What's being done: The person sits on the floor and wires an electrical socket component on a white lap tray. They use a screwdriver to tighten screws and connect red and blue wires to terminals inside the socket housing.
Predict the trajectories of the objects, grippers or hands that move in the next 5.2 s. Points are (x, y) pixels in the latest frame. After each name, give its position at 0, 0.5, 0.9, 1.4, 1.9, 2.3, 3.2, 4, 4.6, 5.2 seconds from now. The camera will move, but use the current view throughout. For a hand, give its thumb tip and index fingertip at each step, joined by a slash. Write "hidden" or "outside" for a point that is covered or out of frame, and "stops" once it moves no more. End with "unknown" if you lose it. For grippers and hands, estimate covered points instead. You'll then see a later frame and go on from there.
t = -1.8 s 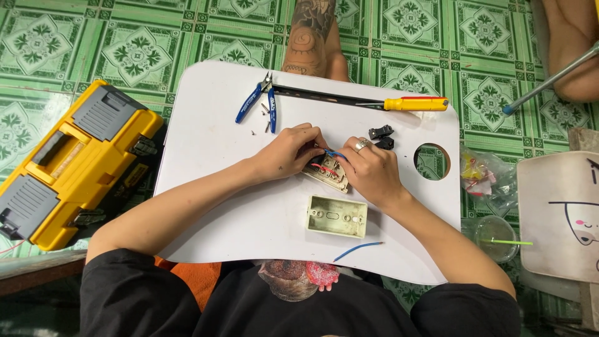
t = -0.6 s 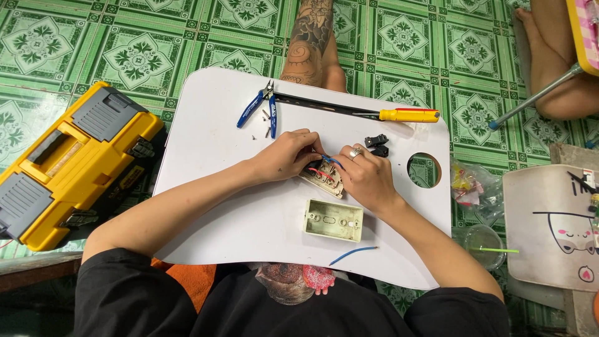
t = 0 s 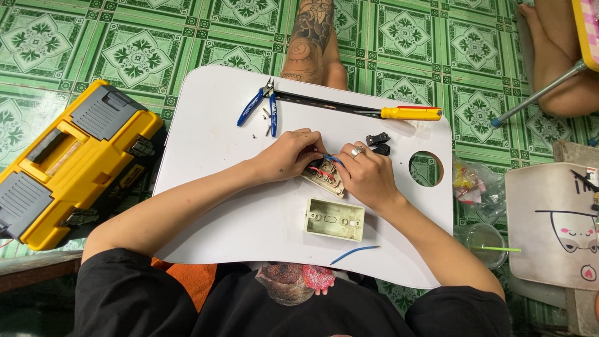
right hand: (335, 157)/(339, 161) (335, 159)/(337, 161) (335, 158)/(339, 161) (334, 158)/(339, 163) (335, 160)/(339, 160) (336, 159)/(339, 161) (334, 161)/(339, 162) (339, 164)/(341, 166) (338, 169)/(342, 171) (337, 170)/(341, 170)

